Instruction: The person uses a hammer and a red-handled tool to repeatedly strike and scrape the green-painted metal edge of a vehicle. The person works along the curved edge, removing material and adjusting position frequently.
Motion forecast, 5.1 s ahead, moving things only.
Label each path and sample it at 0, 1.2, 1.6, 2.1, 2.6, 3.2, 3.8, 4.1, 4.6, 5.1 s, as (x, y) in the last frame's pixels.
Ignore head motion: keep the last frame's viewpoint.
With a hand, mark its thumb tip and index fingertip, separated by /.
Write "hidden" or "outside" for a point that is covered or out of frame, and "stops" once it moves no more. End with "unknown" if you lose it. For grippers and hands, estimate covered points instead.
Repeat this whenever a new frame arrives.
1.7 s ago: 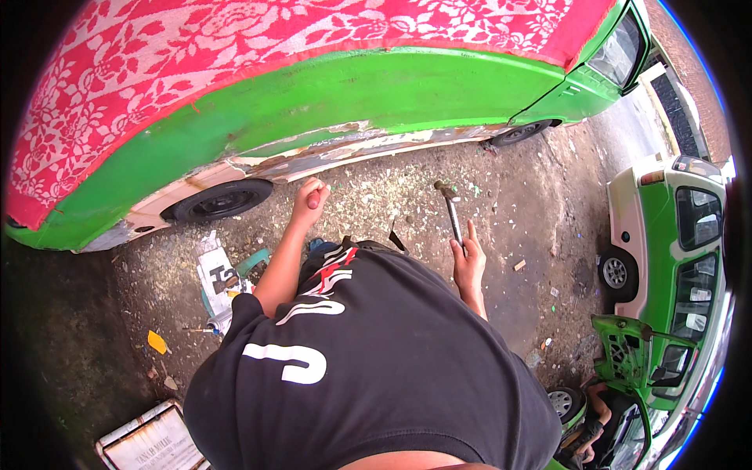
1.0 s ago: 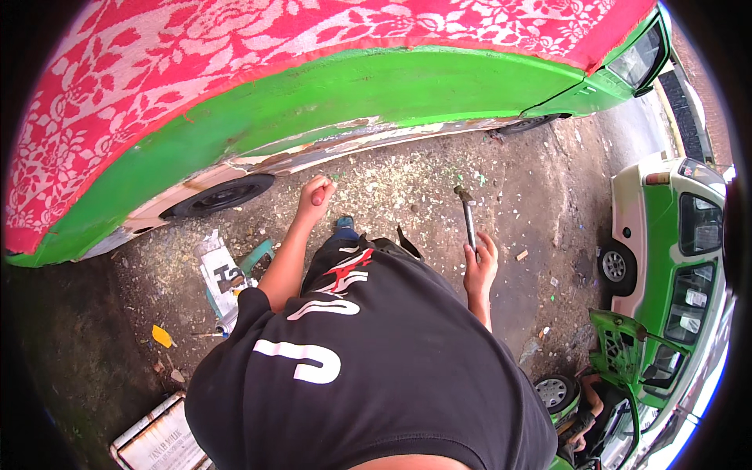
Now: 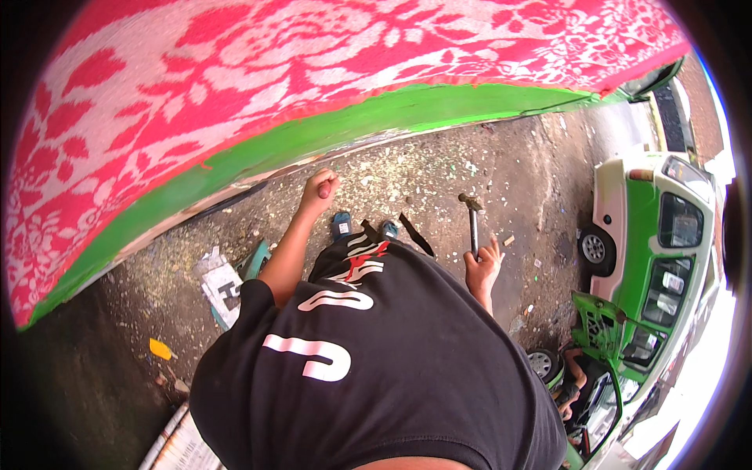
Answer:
metal hammer: (474, 226) (438, 215) (420, 238) (405, 230) (405, 219) (399, 213) (401, 213) (419, 221) (408, 217) (396, 210)
red-handled screwdriver: (324, 188) (352, 193) (361, 188) (360, 182) (364, 175) stops
left hand: (339, 180)/(332, 184) (358, 200)/(357, 197) (365, 191)/(362, 184) (359, 186)/(359, 181) (363, 179)/(362, 174) stops
right hand: (470, 255)/(474, 260) (441, 236)/(445, 240) (416, 256)/(413, 262) (401, 244)/(396, 247) (402, 234)/(398, 228) (399, 226)/(387, 224) (399, 224)/(390, 223) (409, 231)/(407, 226) (404, 232)/(406, 225) (396, 228)/(402, 219)

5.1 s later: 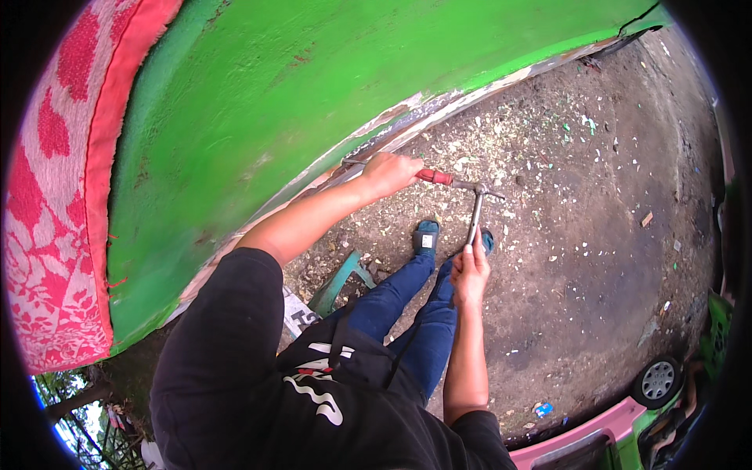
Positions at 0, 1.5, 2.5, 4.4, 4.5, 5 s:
metal hammer: (475, 217) (505, 210) (493, 216) (489, 225) (483, 217) (509, 215)
right hand: (475, 246)/(485, 229) (481, 228)/(491, 211) (486, 241)/(495, 224) (482, 251)/(490, 233) (473, 245)/(482, 226) (488, 236)/(497, 221)

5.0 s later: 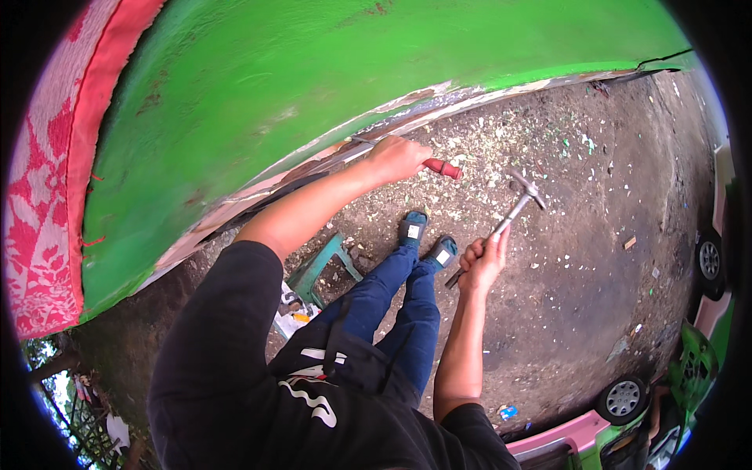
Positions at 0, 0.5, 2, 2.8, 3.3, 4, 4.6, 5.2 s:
metal hammer: (511, 216) (515, 222) (497, 218) (489, 213) (486, 209) (472, 201) (497, 202) (512, 223)
right hand: (489, 233)/(497, 220) (501, 240)/(511, 228) (488, 244)/(496, 228) (479, 236)/(490, 222) (475, 228)/(484, 215) (463, 222)/(471, 208) (488, 222)/(496, 208) (496, 246)/(509, 231)

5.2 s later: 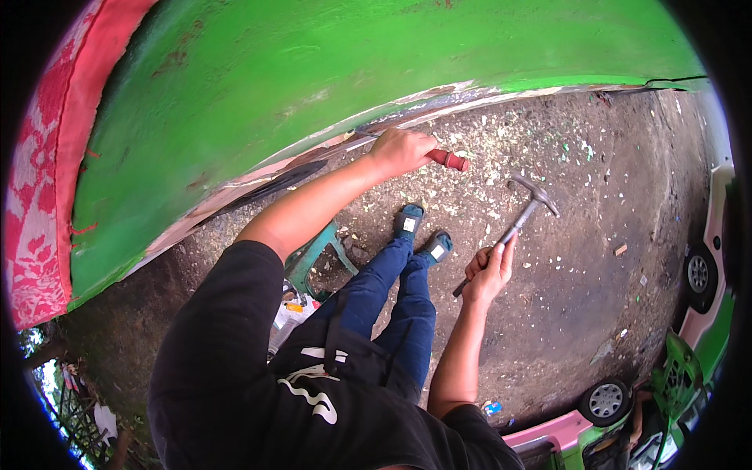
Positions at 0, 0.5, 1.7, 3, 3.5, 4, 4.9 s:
metal hammer: (517, 224) (474, 208) (520, 220) (501, 221) (461, 215) (495, 229) (513, 228)
red-handled screwdriver: (429, 153) (419, 165) (418, 157) (416, 158) (411, 167) (408, 166) (408, 162)
left hand: (429, 157)/(428, 150) (421, 166)/(421, 159) (419, 159)/(416, 155) (416, 161)/(416, 155) (412, 169)/(410, 166) (407, 168)/(410, 164) (409, 164)/(411, 159)
right hand: (500, 245)/(513, 231) (459, 235)/(472, 219) (499, 241)/(515, 229) (483, 249)/(497, 234) (447, 247)/(466, 226) (474, 258)/(490, 241) (489, 253)/(508, 238)

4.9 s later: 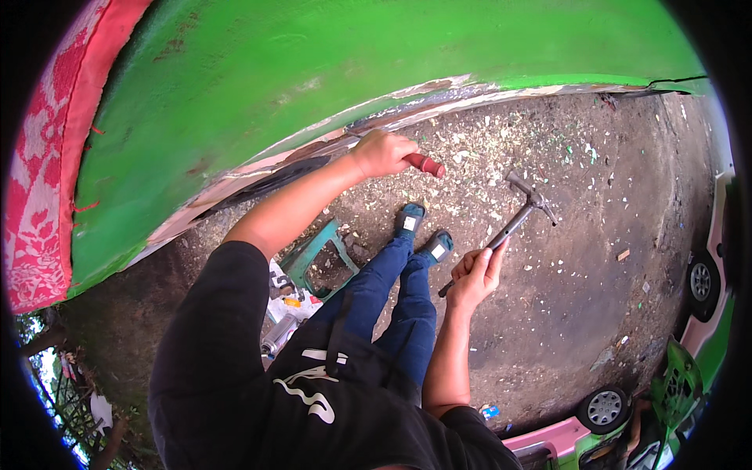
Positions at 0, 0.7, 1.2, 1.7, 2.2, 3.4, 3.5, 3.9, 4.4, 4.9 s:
metal hammer: (511, 226) (468, 205) (495, 220) (475, 218) (514, 273) (527, 368) (520, 376) (516, 359) (556, 329) (535, 311)
red-handled screwdriver: (407, 157) (407, 158) (409, 161) (405, 160) (395, 195) (349, 279) (343, 283) (328, 282) (370, 302) (361, 323)
left hand: (407, 159)/(410, 154) (410, 162)/(410, 158) (411, 162)/(411, 158) (404, 163)/(406, 160) (398, 199)/(395, 196) (350, 280)/(358, 280) (342, 283)/(352, 282) (332, 283)/(338, 282) (380, 303)/(385, 300) (370, 321)/(372, 316)
right hand: (487, 250)/(506, 236) (455, 239)/(470, 221) (475, 251)/(492, 235) (456, 251)/(475, 232) (498, 313)/(512, 290) (503, 396)/(504, 409) (496, 400)/(498, 412) (498, 389)/(501, 391) (552, 365)/(556, 358) (543, 346)/(550, 333)

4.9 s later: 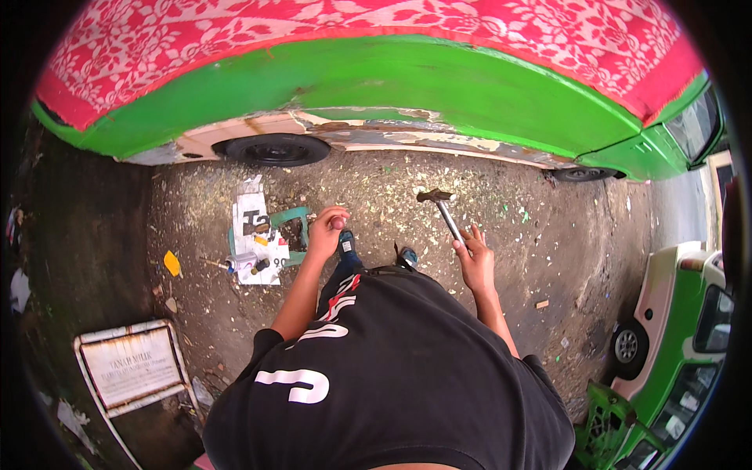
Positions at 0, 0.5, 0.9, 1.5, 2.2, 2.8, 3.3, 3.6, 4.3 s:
metal hammer: (449, 220) (447, 203) (452, 201) (433, 236) (412, 217) (396, 194) (399, 206) (412, 209) (427, 202)
red-handled screwdriver: (336, 222) (323, 217) (351, 183) (385, 160) (376, 158) (373, 152) (375, 156) (389, 156) (395, 154)
left hand: (342, 224)/(346, 216) (329, 216)/(330, 210) (352, 191)/(357, 183) (385, 165)/(384, 159) (379, 161)/(376, 155) (373, 155)/(372, 149) (374, 160)/(374, 155) (388, 162)/(385, 156) (392, 152)/(390, 153)
right hand: (455, 243)/(460, 246) (446, 229)/(459, 238) (444, 222)/(450, 241) (418, 242)/(416, 257) (401, 228)/(400, 234) (387, 207)/(394, 203) (387, 218)/(394, 215) (398, 221)/(403, 219) (413, 209)/(425, 206)

